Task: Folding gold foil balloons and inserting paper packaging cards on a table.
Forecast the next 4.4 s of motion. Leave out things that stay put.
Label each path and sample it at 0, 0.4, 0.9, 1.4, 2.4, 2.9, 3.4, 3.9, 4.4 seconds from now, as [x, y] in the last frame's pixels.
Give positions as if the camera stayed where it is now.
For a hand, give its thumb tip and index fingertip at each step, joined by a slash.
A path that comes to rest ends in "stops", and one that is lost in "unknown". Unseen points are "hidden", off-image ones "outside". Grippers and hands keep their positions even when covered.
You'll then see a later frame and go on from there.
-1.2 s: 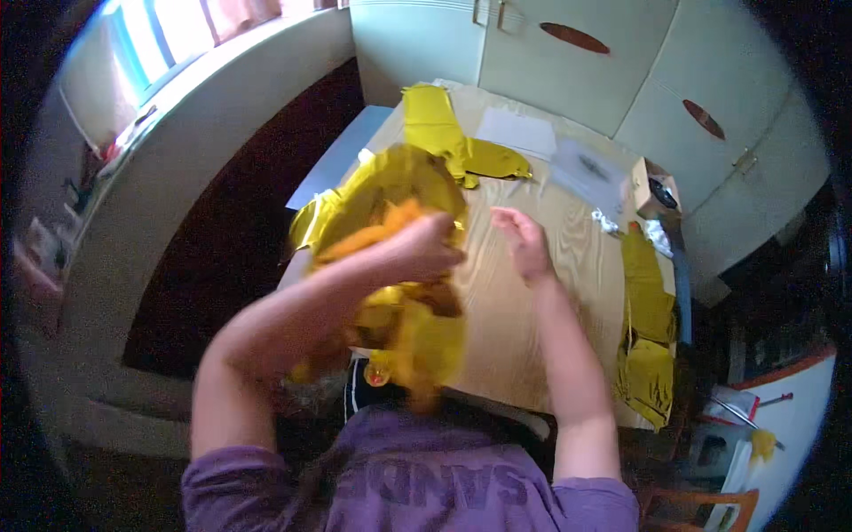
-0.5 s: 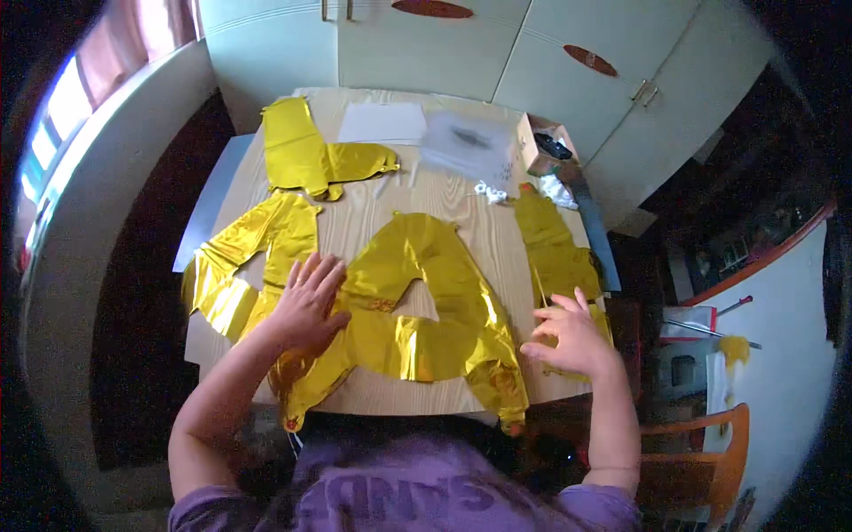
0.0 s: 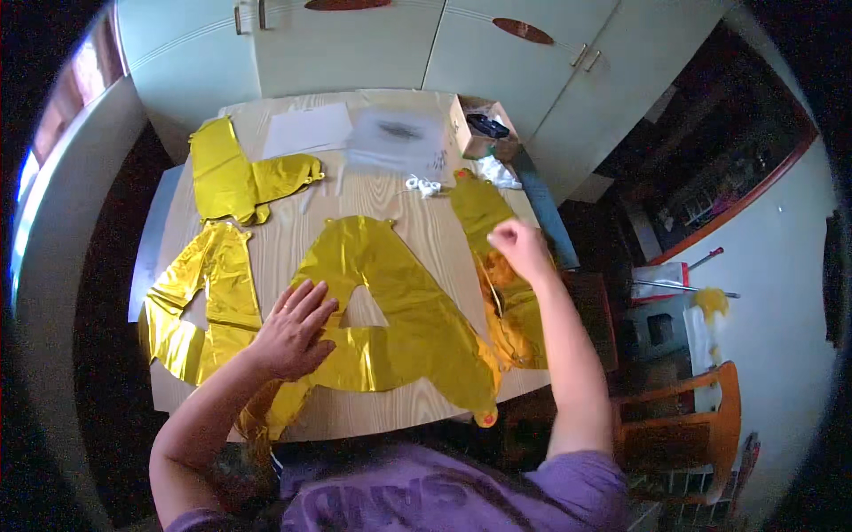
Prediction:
gold foil balloon with scalloped edge: [506, 273] [502, 265] [587, 259] [686, 420] [382, 289] [384, 297] stops
left hand: [329, 347]/[330, 300] [359, 313]/[370, 280] [498, 283]/[483, 241] [515, 319]/[507, 259] [347, 268]/[344, 243] [339, 281]/[343, 249] [469, 323]/[477, 288] [424, 312]/[431, 271] [336, 319]/[335, 277]
right hand: [485, 243]/[495, 239] [488, 218]/[496, 223] [602, 268]/[608, 254] [724, 447]/[726, 439] [360, 255]/[365, 246] [436, 342]/[433, 323] [508, 290]/[532, 265] [527, 296]/[538, 276] [496, 249]/[500, 239]

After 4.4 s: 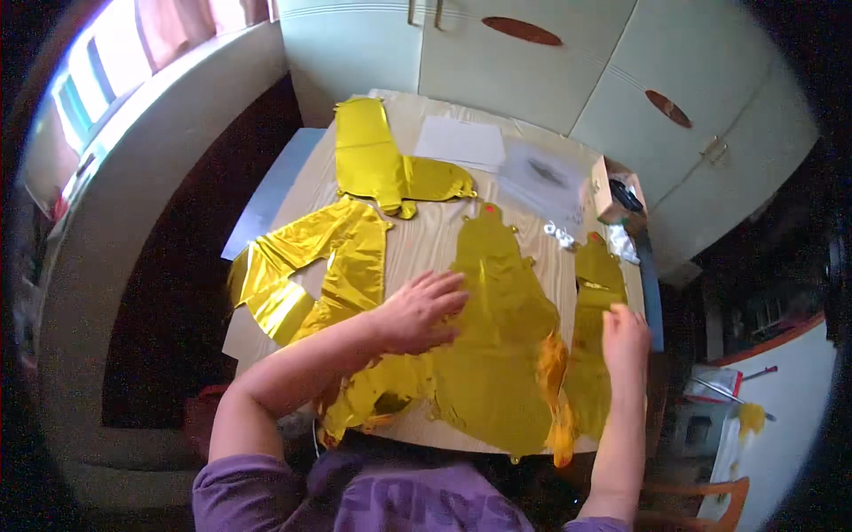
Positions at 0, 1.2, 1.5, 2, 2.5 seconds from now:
left hand: [454, 334]/[464, 295] [384, 199]/[392, 196] [383, 216]/[388, 211] [391, 183]/[386, 177] [377, 162]/[369, 166]
right hand: [609, 317]/[615, 308] [413, 203]/[411, 189] [409, 204]/[410, 192] [406, 217]/[408, 216] [399, 219]/[410, 211]

